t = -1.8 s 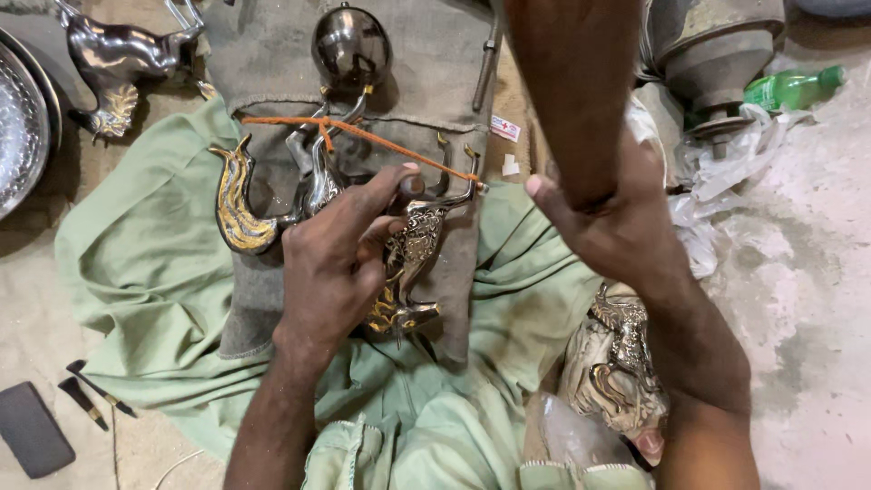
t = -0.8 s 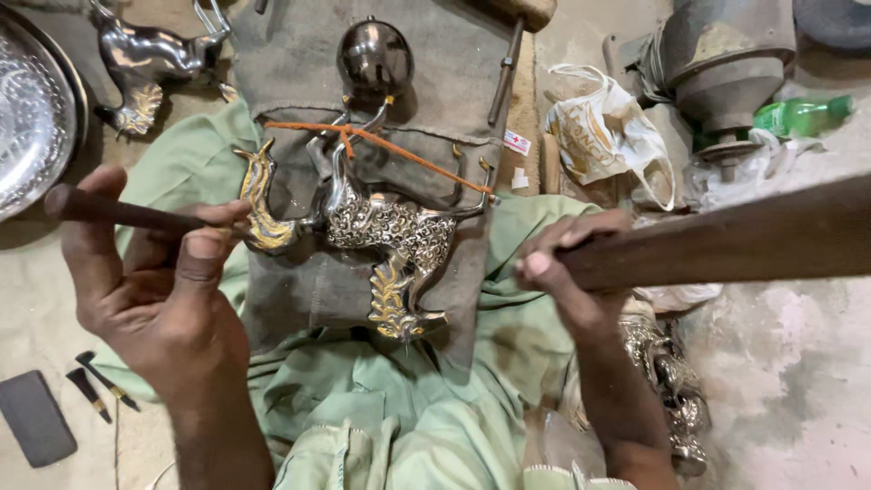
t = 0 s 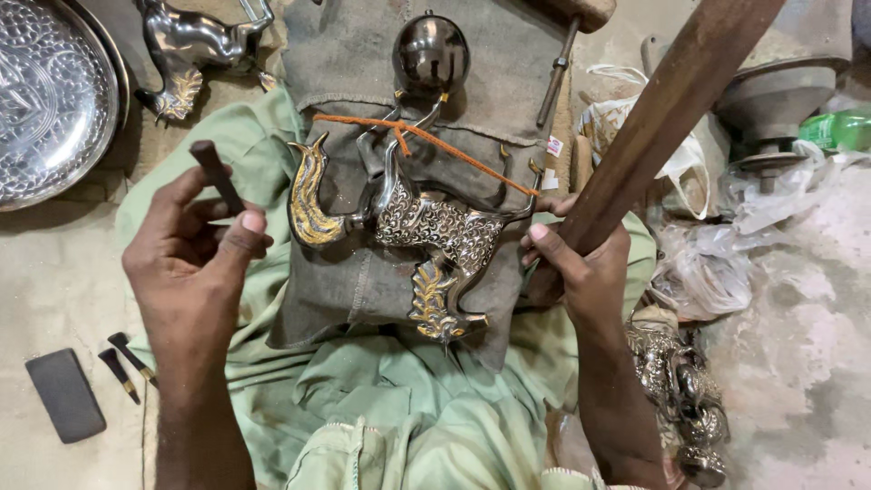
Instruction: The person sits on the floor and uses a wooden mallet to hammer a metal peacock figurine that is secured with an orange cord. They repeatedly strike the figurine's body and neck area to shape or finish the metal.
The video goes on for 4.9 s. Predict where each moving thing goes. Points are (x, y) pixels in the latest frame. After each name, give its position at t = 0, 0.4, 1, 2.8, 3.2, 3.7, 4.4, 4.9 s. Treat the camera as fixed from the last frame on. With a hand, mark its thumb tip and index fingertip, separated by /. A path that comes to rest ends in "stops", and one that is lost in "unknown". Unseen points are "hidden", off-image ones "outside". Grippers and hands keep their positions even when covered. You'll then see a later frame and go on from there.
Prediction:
long wooden mallet: (651, 125) (671, 147) (628, 195) (668, 224) (662, 209) (646, 261) (604, 288) (644, 290)
dark metal chisel: (223, 185) (277, 176) (269, 161) hidden hidden (492, 209) (502, 239) (501, 237)
engraved metal figurine with ball and orange cord: (433, 226) (428, 238) (425, 249) stops
left hand: (258, 213)/(221, 169) (299, 212)/(272, 167) (284, 199)/(262, 145) unknown
right hand: (540, 230)/(559, 210) (541, 247)/(567, 225) (518, 326)/(542, 288) (538, 297)/(570, 258) (540, 296)/(573, 259) (566, 320)/(596, 306) (575, 324)/(611, 302) (576, 322)/(616, 298)

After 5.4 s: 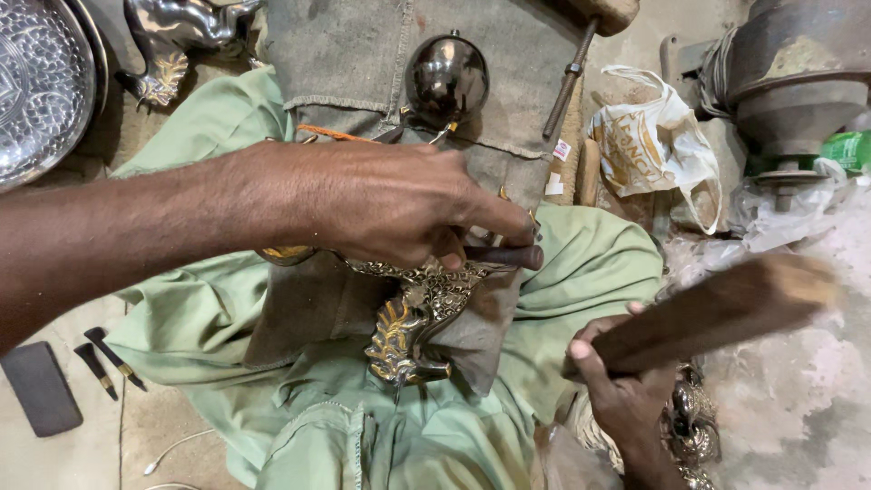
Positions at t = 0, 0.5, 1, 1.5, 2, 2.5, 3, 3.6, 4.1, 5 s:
long wooden mallet: (708, 313) (583, 299) (617, 296) (653, 293) (731, 305) (617, 253) (578, 239) (627, 226) (640, 227) (594, 247)
dark metal chisel: (495, 255) (494, 255) (493, 256) (493, 252) (493, 253) (488, 209) (489, 222) (489, 218) (489, 218) (509, 228)
left hand: (453, 265)/(514, 244) (453, 263)/(520, 250) (450, 261)/(516, 247) (452, 252)/(511, 243) (446, 254)/(516, 243) (455, 240)/(507, 191) (456, 242)/(504, 212) (450, 240)/(512, 209) (451, 244)/(508, 209) (467, 244)/(532, 221)
right hand: (575, 343)/(623, 310) (571, 342)/(622, 303) (581, 338)/(622, 309) (578, 335)/(610, 315) (579, 334)/(634, 289) (574, 318)/(620, 280) (580, 286)/(614, 250) (583, 279)/(624, 244) (579, 281)/(620, 246) (551, 308)/(590, 278)

